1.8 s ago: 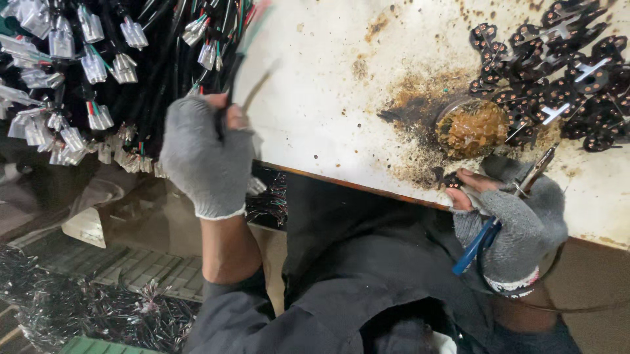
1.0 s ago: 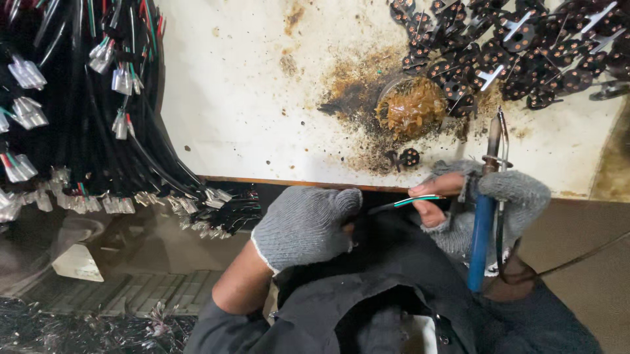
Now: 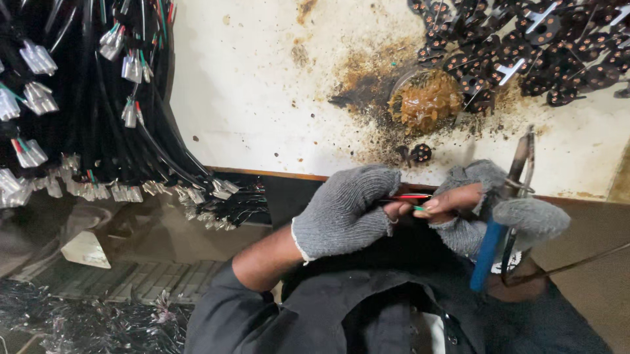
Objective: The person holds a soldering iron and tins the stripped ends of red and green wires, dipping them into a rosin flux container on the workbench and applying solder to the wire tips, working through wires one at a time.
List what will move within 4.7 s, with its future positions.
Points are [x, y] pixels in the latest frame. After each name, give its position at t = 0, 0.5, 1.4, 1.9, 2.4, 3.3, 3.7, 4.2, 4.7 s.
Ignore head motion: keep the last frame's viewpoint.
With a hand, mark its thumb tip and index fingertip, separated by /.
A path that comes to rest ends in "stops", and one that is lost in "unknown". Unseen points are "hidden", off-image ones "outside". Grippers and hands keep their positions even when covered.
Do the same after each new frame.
blue-handled soldering iron: [503, 209] [504, 200] [495, 201] [500, 192] [472, 181] [474, 223] [468, 233] [457, 229] [473, 235]
black cable with red and green wires: [390, 199] [403, 204] [407, 199] [358, 156] [369, 132] [397, 182] [401, 180] stops
round black switch plate with copper contacts: [420, 153] [420, 153] [420, 153] [420, 153] [419, 153] [411, 169] stops
left hand: [404, 209]/[400, 196] [407, 210]/[404, 198] [409, 207]/[390, 199] [393, 162]/[377, 157] [397, 138]/[371, 133] [401, 194]/[392, 174] [402, 196]/[394, 174] [406, 200]/[396, 172] [405, 193]/[401, 164]
right hand: [448, 213]/[435, 204] [423, 207]/[431, 188] [431, 200]/[434, 190] [449, 174]/[463, 165] [434, 173]/[441, 168] [439, 237]/[454, 203] [445, 228]/[451, 218] [441, 228]/[439, 221] [455, 227]/[450, 210]

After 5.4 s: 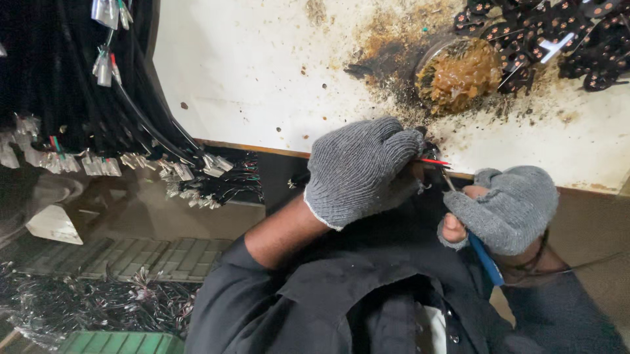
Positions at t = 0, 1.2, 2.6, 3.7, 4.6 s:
blue-handled soldering iron: [468, 218] [519, 180] [537, 180] [511, 190] [487, 174]
black cable with red and green wires: [417, 160] [409, 175] [390, 108] [418, 188] [414, 155]
round black switch plate with copper contacts: [429, 152] [430, 161] [397, 45] [439, 186] [427, 147]
left hand: [416, 176]/[416, 142] [425, 198]/[418, 164] [420, 111]/[402, 113] [415, 231]/[407, 211] [408, 171]/[401, 158]
right hand: [445, 214]/[452, 205] [438, 180]/[444, 170] [456, 163]/[467, 159] [443, 173]/[451, 160] [436, 161]/[444, 143]

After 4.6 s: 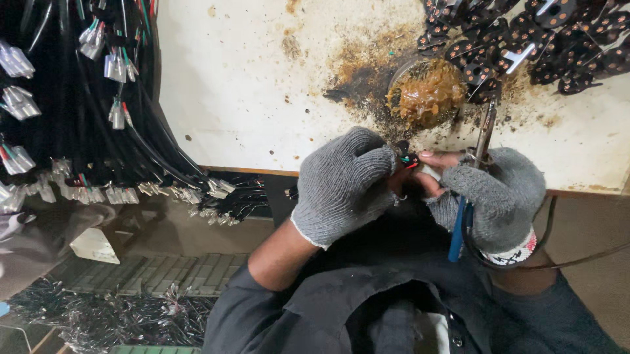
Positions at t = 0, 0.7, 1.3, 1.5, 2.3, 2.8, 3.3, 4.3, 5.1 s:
blue-handled soldering iron: [474, 182] [465, 227] [461, 226] [461, 225] [461, 229] [478, 226] [515, 184] [523, 191] [575, 114]
black cable with red and green wires: [402, 167] [405, 163] [406, 164] [407, 164] [407, 165] [406, 165] [407, 166] [345, 190] outside
round black switch plate with copper contacts: [409, 159] [408, 160] [407, 158] [407, 159] [408, 160] [408, 160] [409, 162] [441, 170] outside
left hand: [398, 182]/[388, 171] [402, 188]/[394, 167] [404, 196]/[395, 171] [402, 188]/[396, 168] [403, 187]/[396, 170] [404, 178]/[402, 159] [402, 186]/[397, 168] [331, 208]/[331, 192] [401, 195]/[387, 184]
right hand: [425, 171]/[427, 154] [434, 229]/[444, 201] [438, 219]/[442, 209] [438, 215]/[441, 203] [438, 219]/[442, 209] [456, 223]/[460, 208] [463, 184]/[474, 166] [438, 169]/[450, 155] [496, 95]/[570, 70]

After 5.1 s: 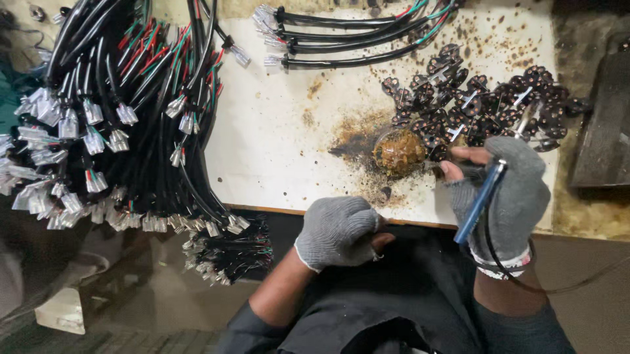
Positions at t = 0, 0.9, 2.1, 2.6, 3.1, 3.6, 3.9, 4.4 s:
blue-handled soldering iron: [497, 172] [458, 241] [469, 239] [435, 261] [434, 264] [431, 266] [431, 267] [424, 260]
round black switch plate with copper contacts: [440, 154] [398, 223] [366, 247] [367, 212] [384, 210] [385, 211] [383, 210] [382, 204]
left hand: [387, 238]/[376, 229] [395, 232]/[387, 218] [374, 256]/[370, 244] [370, 224]/[366, 213] [374, 213]/[378, 208] [376, 219]/[370, 212] [381, 216]/[370, 212] [382, 209]/[375, 207]
right hand: [446, 160]/[487, 145] [411, 240]/[438, 224] [432, 241]/[441, 230] [410, 273]/[413, 253] [410, 264]/[415, 254] [416, 263]/[418, 254] [412, 264]/[420, 253] [429, 258]/[392, 258]

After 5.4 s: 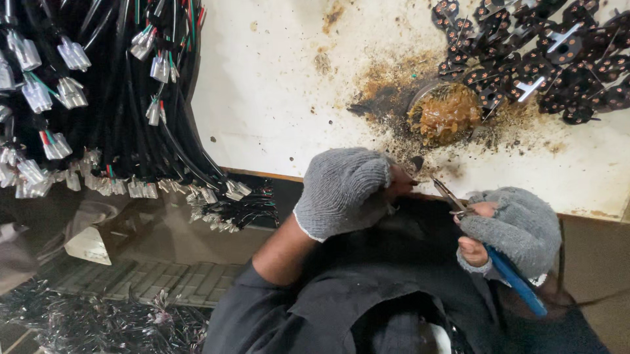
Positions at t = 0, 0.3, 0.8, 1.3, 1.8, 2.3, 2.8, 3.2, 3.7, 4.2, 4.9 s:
blue-handled soldering iron: [484, 243] [486, 243] [555, 240] [520, 192] [505, 190] [499, 187] [497, 189] [493, 186] [514, 219] [523, 228] [535, 235]
black cable with red and green wires: hidden hidden hidden hidden hidden hidden hidden [167, 147] [337, 215] [381, 228] [419, 203]
round black switch plate with copper contacts: [411, 183] [413, 185] [410, 186] [428, 178] stops
left hand: [397, 190]/[397, 180] [396, 197]/[398, 182] [398, 199]/[412, 181] [412, 203]/[401, 189] [407, 195]/[428, 185] [390, 202]/[397, 186] [186, 148]/[134, 135] [181, 165]/[145, 142] [310, 235]/[314, 214] [356, 255]/[372, 219] [412, 232]/[416, 194]
right hand: [451, 238]/[463, 224] [455, 237]/[467, 223] [504, 251]/[498, 215] [458, 185]/[510, 171] [439, 181]/[459, 176] [440, 176]/[458, 175] [437, 175]/[453, 172] [436, 176]/[450, 169] [443, 209]/[455, 192] [426, 223]/[434, 211] [465, 185]/[476, 179]

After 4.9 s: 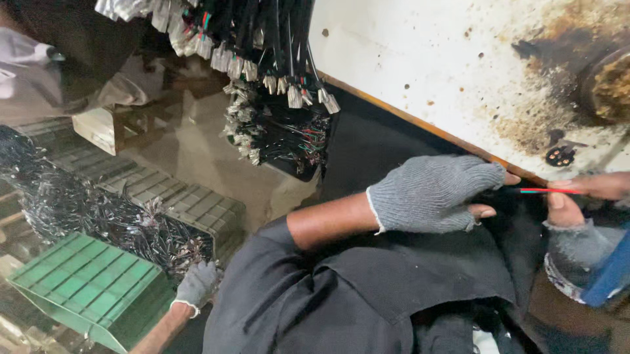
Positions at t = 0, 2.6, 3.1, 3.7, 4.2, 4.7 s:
blue-handled soldering iron: [612, 264] hidden outside outside outside outside
black cable with red and green wires: [497, 192] [480, 210] [455, 184] [501, 187] stops
left hand: [492, 217]/[516, 178] [378, 112]/[373, 111] [422, 199]/[429, 180] [514, 196]/[518, 188] [549, 201]/[562, 168] [539, 198]/[530, 186]
right hand: [550, 191]/[565, 189] [550, 194]/[570, 193] [535, 213]/[548, 201] [535, 215]/[543, 202] [540, 218]/[549, 207] [557, 221]/[552, 207]

